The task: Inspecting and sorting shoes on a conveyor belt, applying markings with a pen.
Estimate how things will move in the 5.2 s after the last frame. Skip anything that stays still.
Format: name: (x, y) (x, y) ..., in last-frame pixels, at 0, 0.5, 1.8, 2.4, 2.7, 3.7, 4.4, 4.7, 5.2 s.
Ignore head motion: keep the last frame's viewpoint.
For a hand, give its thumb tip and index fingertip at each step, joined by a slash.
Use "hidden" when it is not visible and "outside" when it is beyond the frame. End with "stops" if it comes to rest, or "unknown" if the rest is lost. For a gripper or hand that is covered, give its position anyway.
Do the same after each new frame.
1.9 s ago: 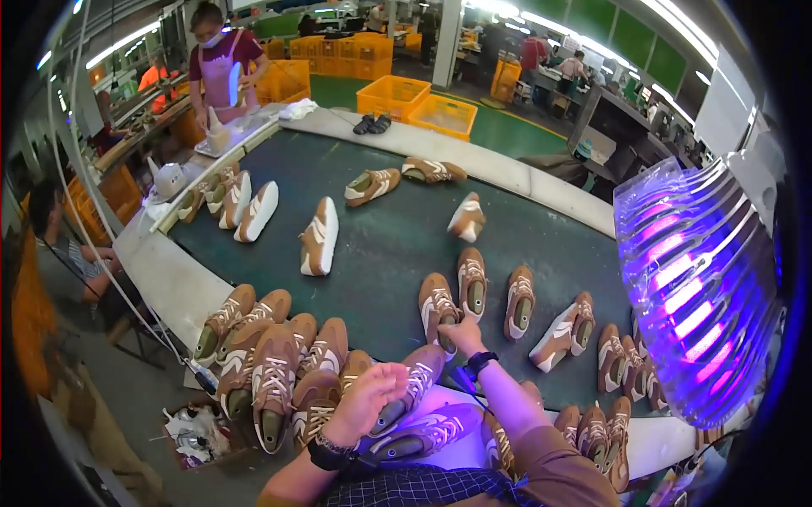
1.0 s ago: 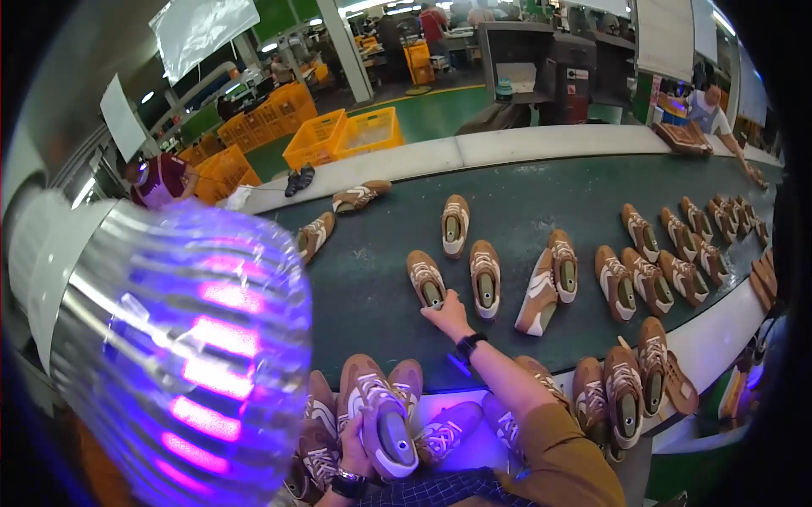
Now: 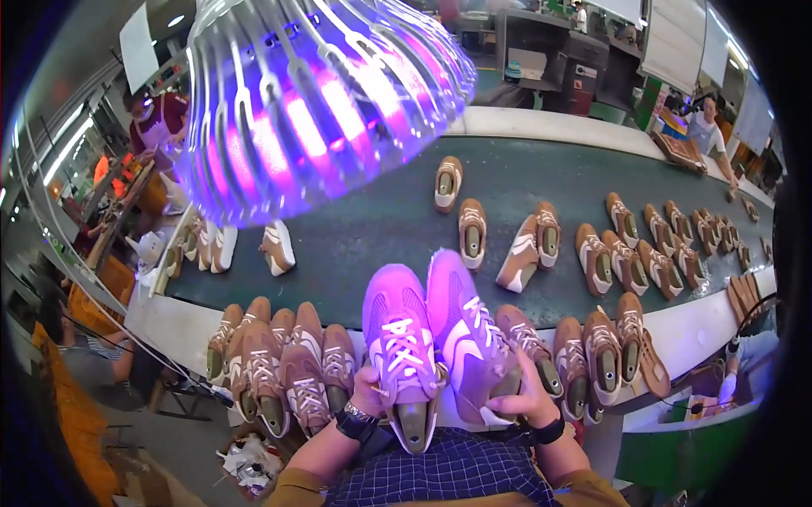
brown sneaker with white stripes: (401, 352) (423, 379) (398, 328) (399, 330) (393, 331) (368, 225) stops
brown sneaker with white stripes: (469, 337) (484, 382) (528, 329) (532, 332) (539, 335) (488, 171) stops
brown sneaker with white stripes: (472, 232) (472, 232) (472, 232) (472, 232) (472, 232) (462, 226) (546, 273) (538, 338) (518, 305)
brown sneaker with white stripes: (422, 385) (422, 385) (422, 385) (422, 385) (422, 385) (422, 385) (426, 378) (423, 379) (434, 321)
left hand: (372, 375)/(407, 344) (394, 403)/(427, 366) (375, 326)/(394, 309) (377, 327)/(395, 312) (377, 328)/(389, 312) (378, 302)/(391, 303) (416, 420)/(404, 379) (420, 397)/(413, 378) (440, 388)/(425, 324)
right hand: (495, 403)/(492, 347) (508, 405)/(481, 376) (546, 332)/(533, 320) (546, 335)/(534, 325) (548, 338)/(537, 327) (448, 234)/(468, 232) (564, 318)/(542, 293) (560, 375)/(536, 344) (529, 394)/(540, 316)

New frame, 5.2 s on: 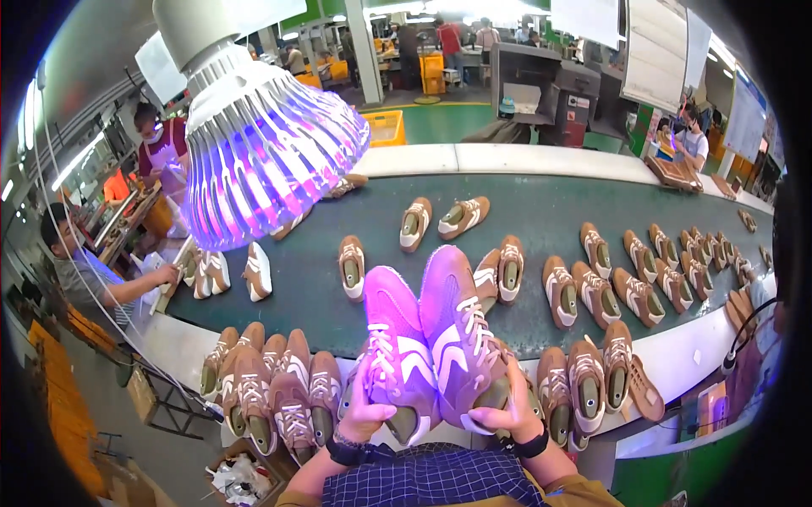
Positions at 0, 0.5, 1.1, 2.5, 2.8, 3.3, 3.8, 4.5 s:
brown sneaker with white stripes: (462, 336) (461, 384) (498, 346) (504, 355) (495, 368) (474, 222) (451, 211) (451, 211)
brown sneaker with white stripes: (398, 352) (401, 393) (380, 351) (375, 349) (386, 356) (360, 273) (382, 286) (382, 286)
brown sneaker with white stripes: (487, 276) (487, 276) (487, 276) (487, 276) (487, 276) (487, 276) (500, 242) (498, 241)
brown sneaker with white stripes: (510, 266) (510, 266) (510, 266) (510, 266) (510, 266) (502, 265) (497, 263) (489, 316)
left hand: (393, 408)/(384, 353) (382, 425)/(408, 384) (362, 347)/(374, 332) (368, 348)/(372, 334) (373, 347)/(383, 334) (371, 289)/(372, 295) (469, 320)/(454, 281) (408, 361)/(420, 331)
right hand: (473, 417)/(488, 347) (494, 402)/(461, 384) (508, 345)/(500, 331) (506, 354)/(499, 344) (507, 364)/(497, 352) (497, 220)/(486, 222) (484, 284)/(502, 281) (521, 349)/(498, 320)

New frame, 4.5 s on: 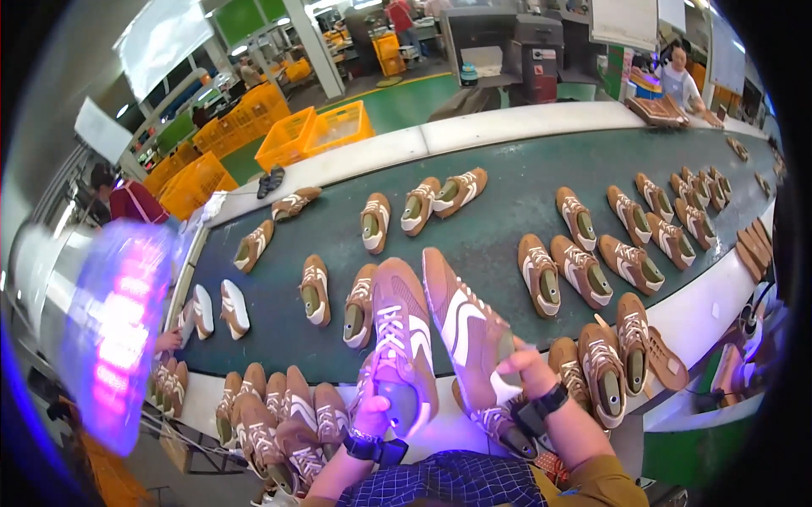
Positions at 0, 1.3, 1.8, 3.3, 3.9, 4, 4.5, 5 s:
brown sneaker with white stripes: (401, 345) (359, 404) (376, 393) (418, 434) hidden hidden hidden hidden
brown sneaker with white stripes: (469, 330) (488, 402) (503, 391) (477, 426) (456, 438) (466, 441) (478, 446) (474, 445)
thin silver pen: hidden hidden hidden hidden hidden (521, 451) (522, 446) (530, 418)
left hand: (384, 401)/(395, 361) (356, 401)/(361, 375) (369, 390)/(375, 372) (408, 452)/(399, 433) (466, 446)/(449, 393) (473, 447)/(462, 396) (479, 452)/(481, 408) (473, 456)/(461, 413)
right hand: (506, 369)/(479, 334) (512, 389)/(496, 368) (519, 381)/(500, 369) (509, 396)/(470, 400) (496, 457)/(509, 437) (490, 454)/(507, 431) (496, 455)/(509, 439) (501, 430)/(513, 409)

